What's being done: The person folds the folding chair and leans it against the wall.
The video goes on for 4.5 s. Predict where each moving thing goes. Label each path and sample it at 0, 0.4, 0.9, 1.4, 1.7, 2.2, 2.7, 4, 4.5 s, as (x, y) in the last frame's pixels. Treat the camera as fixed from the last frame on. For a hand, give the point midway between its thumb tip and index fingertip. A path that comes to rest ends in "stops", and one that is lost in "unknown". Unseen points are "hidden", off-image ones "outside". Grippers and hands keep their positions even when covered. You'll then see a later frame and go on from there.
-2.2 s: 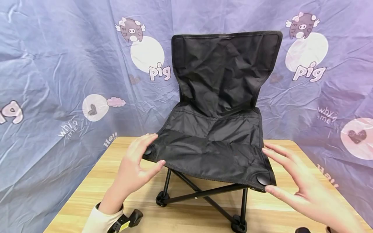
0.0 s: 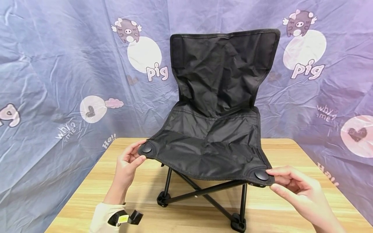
left hand: (147, 150) (148, 148) (149, 146) (150, 145) (149, 145) (150, 143) (152, 142) (153, 139) (155, 138)
right hand: (274, 180) (274, 177) (273, 174) (273, 174) (272, 173) (271, 171) (271, 168) (274, 166) (272, 161)

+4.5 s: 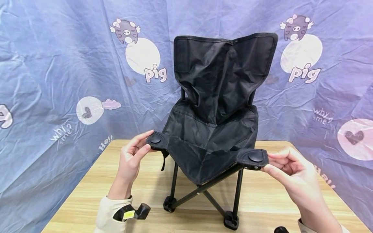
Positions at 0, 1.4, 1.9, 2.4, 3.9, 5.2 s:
black folding camping chair: (212, 129) (213, 128) (213, 128) (213, 127) (217, 128) (223, 129)
left hand: (154, 140) (161, 135) (163, 134) (165, 133) (173, 130) (194, 129)
right hand: (271, 164) (269, 155) (268, 152) (270, 152) (268, 148) (257, 150)

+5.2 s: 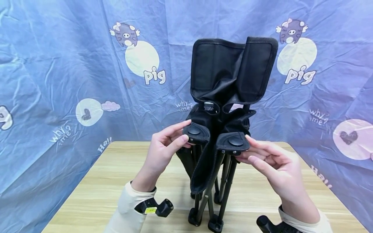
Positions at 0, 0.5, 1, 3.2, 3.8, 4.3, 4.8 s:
left hand: (192, 130) (195, 131) (191, 134) (197, 222) (197, 222) (199, 219) (199, 214)
right hand: (253, 150) (251, 149) (253, 152) (224, 226) (223, 226) (222, 224) (222, 221)

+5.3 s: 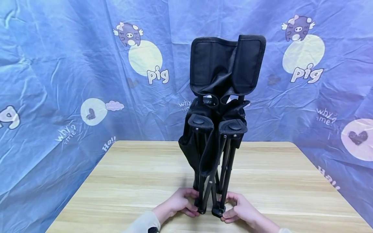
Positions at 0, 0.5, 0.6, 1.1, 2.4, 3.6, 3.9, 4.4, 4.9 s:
black folding camping chair: (217, 120) (216, 115) (216, 114) (215, 111) (212, 103) (209, 99) (209, 98) (208, 96) (207, 95)
left hand: (203, 206) (202, 199) (202, 198) (202, 190) (201, 174) (200, 165) (199, 163) (199, 162) (197, 160)
right hand: (225, 212) (225, 205) (225, 203) (224, 196) (221, 179) (220, 168) (219, 166) (219, 163) (218, 161)

